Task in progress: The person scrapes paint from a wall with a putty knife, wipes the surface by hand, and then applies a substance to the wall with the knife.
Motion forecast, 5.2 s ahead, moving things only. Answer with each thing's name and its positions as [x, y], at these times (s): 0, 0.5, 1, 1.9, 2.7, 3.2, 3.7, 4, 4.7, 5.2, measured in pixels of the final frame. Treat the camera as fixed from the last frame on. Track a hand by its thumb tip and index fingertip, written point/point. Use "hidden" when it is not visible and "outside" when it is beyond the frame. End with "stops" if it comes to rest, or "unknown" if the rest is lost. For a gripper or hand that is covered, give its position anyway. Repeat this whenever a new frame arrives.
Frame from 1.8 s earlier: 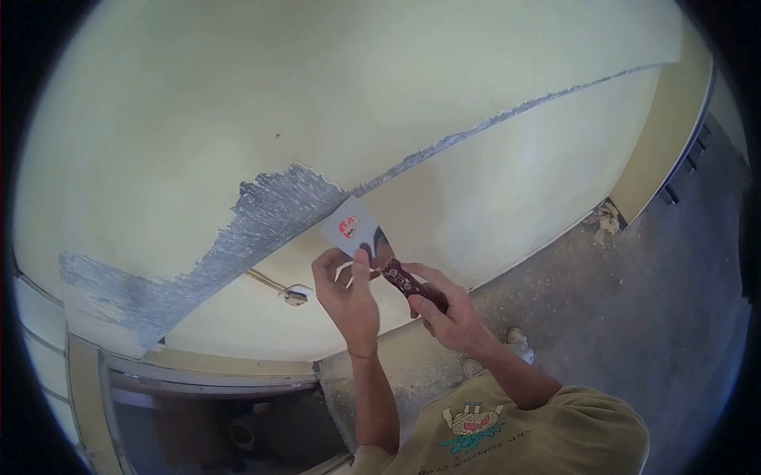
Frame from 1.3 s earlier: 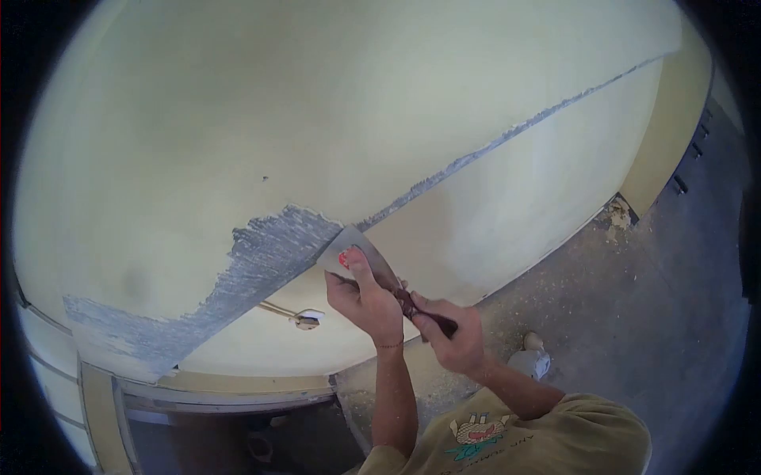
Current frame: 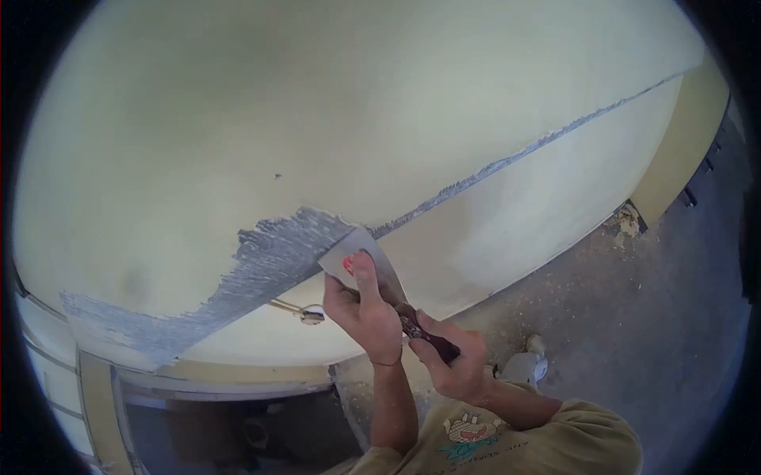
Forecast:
metal putty knife with dark red handle: [391, 293] [384, 288] [396, 294] [383, 297] [350, 284] [400, 299] [386, 293] [407, 298] [385, 280] [411, 296]
left hand: [359, 257]/[365, 258] [354, 247]/[362, 256] [357, 249]/[366, 259] [346, 253]/[356, 266] [300, 232]/[315, 238] [365, 252]/[375, 263] [354, 241]/[364, 253] [364, 249]/[376, 256] [345, 241]/[357, 254] [373, 249]/[381, 257]
right hand: [415, 347]/[419, 318] [411, 342]/[416, 312] [419, 347]/[423, 316] [416, 351]/[417, 318] [389, 338]/[391, 308] [428, 346]/[429, 322] [416, 343]/[420, 319] [431, 345]/[434, 322] [419, 329]/[421, 306] [435, 341]/[436, 318]

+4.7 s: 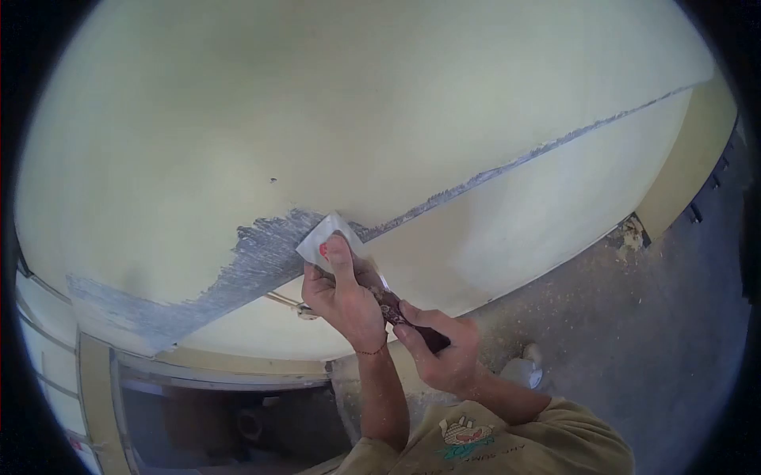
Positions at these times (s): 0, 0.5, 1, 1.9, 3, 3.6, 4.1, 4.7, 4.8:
metal putty knife with dark red handle: [372, 280] [397, 297] [370, 291] [378, 294] [367, 294] [376, 298] [374, 299] [355, 289] [360, 294]
left hand: [335, 241]/[347, 254] [363, 250]/[371, 258] [329, 242]/[344, 251] [340, 244]/[351, 256] [328, 240]/[341, 252] [326, 239]/[339, 249] [322, 242]/[334, 248] [311, 231]/[328, 239] [318, 239]/[334, 247]
right hand: [403, 329]/[405, 307] [419, 342]/[421, 320] [398, 338]/[399, 315] [400, 342]/[404, 320] [403, 340]/[401, 320] [402, 339]/[400, 319] [400, 341]/[398, 324] [391, 336]/[389, 317] [393, 339]/[391, 320]

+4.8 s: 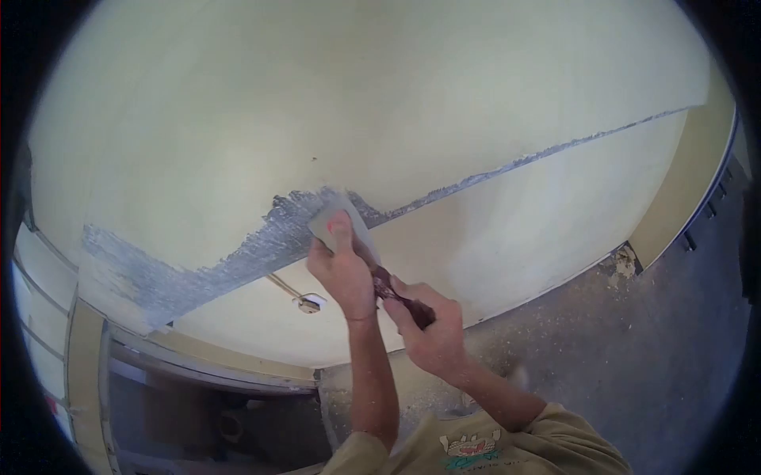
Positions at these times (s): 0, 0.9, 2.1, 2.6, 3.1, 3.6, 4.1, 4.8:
metal putty knife with dark red handle: [369, 262] [355, 259] [389, 272] [400, 275] [392, 268] [394, 268] [402, 275] [397, 269]
left hand: [340, 215]/[351, 224] [321, 213]/[336, 227] [362, 230]/[371, 246] [379, 231]/[385, 236] [369, 220]/[375, 228] [370, 224]/[375, 226] [379, 231]/[383, 235] [370, 223]/[376, 229]
right hand: [393, 303]/[392, 288] [380, 305]/[382, 288] [408, 313]/[411, 298] [419, 316]/[421, 302] [413, 309]/[416, 295] [415, 311]/[415, 298] [421, 314]/[421, 300] [414, 312]/[415, 298]

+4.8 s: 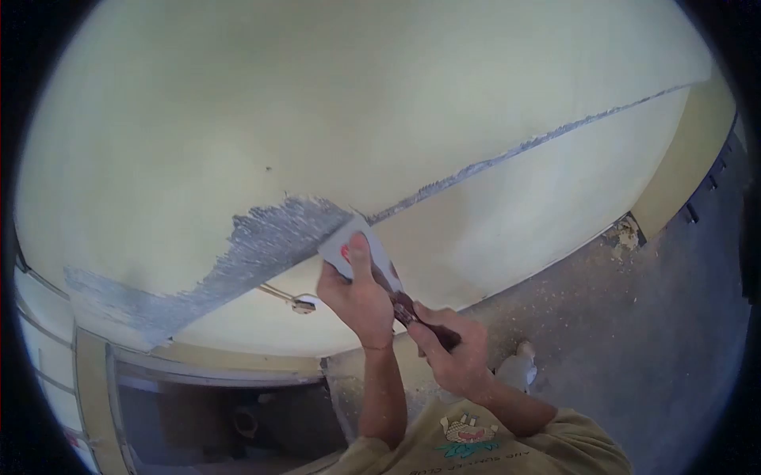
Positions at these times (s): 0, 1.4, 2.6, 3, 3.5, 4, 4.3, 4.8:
left hand: [350, 233]/[359, 239] [352, 234]/[359, 239] [336, 226]/[346, 230] [340, 227]/[349, 234] [332, 221]/[341, 226] [333, 225]/[342, 229] [334, 223]/[347, 230] [318, 221]/[332, 221]
right hand: [411, 329]/[411, 313] [415, 327]/[414, 308] [406, 324]/[408, 305] [408, 325]/[408, 307] [403, 320]/[401, 302] [405, 322]/[404, 306] [406, 322]/[405, 306] [398, 318]/[397, 309]

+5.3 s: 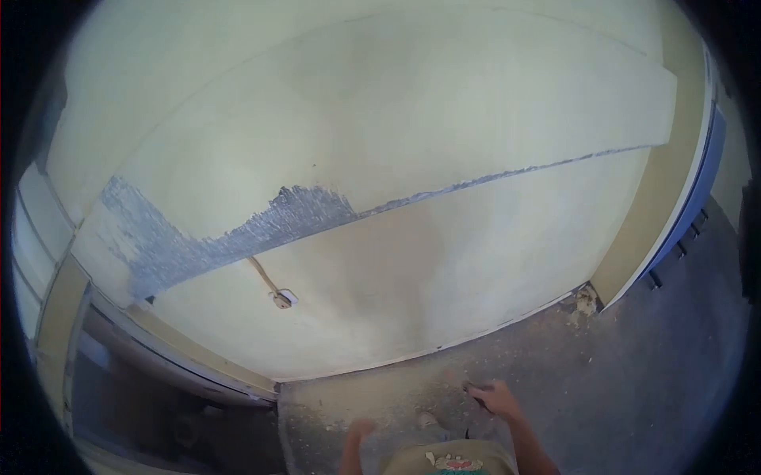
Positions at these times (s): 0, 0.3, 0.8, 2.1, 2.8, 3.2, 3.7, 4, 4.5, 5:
metal putty knife with dark red handle: [466, 387] [524, 431] [525, 472] [501, 449] hidden hidden [532, 463] [520, 417] [410, 366] [364, 265]
left hand: [377, 405]/[376, 409] outside outside outside [232, 282]/[205, 283] [374, 251]/[330, 217] [350, 249]/[309, 212] [380, 303]/[376, 285] [386, 360]/[392, 352] [392, 282]/[379, 281]
right hand: [471, 390]/[475, 396] [531, 443]/[528, 444] [520, 468]/[519, 473] [524, 414]/[526, 418] [534, 435]/[533, 441] [541, 452]/[539, 456] [526, 469]/outside [512, 434]/[515, 433] [426, 392]/[429, 374] [381, 298]/[382, 289]

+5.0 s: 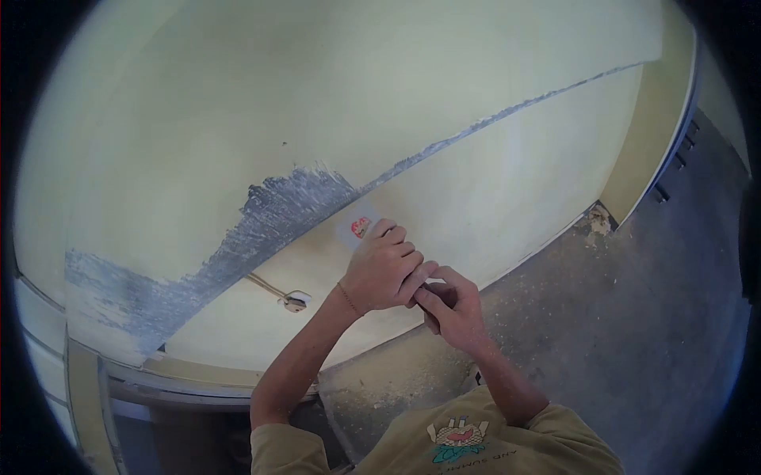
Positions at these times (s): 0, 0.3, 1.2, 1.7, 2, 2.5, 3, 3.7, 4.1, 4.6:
metal putty knife with dark red handle: [386, 255] [383, 246] [370, 241] [368, 240] [367, 238] [366, 234] [361, 229] [365, 232] [371, 244] [373, 245]
left hand: [427, 268]/[410, 269] [426, 258]/[404, 262] [417, 257]/[390, 263] [414, 258]/[385, 264] [419, 261]/[390, 267] [413, 259]/[384, 264] [408, 246]/[378, 251] [413, 254]/[384, 259] stops
right hand: [419, 293]/[416, 280] [414, 278]/[411, 281] [405, 281]/[406, 287] [403, 280]/[404, 287] [401, 276]/[400, 284] [398, 274]/[397, 283] [392, 269]/[393, 280] [397, 273]/[397, 283] stops

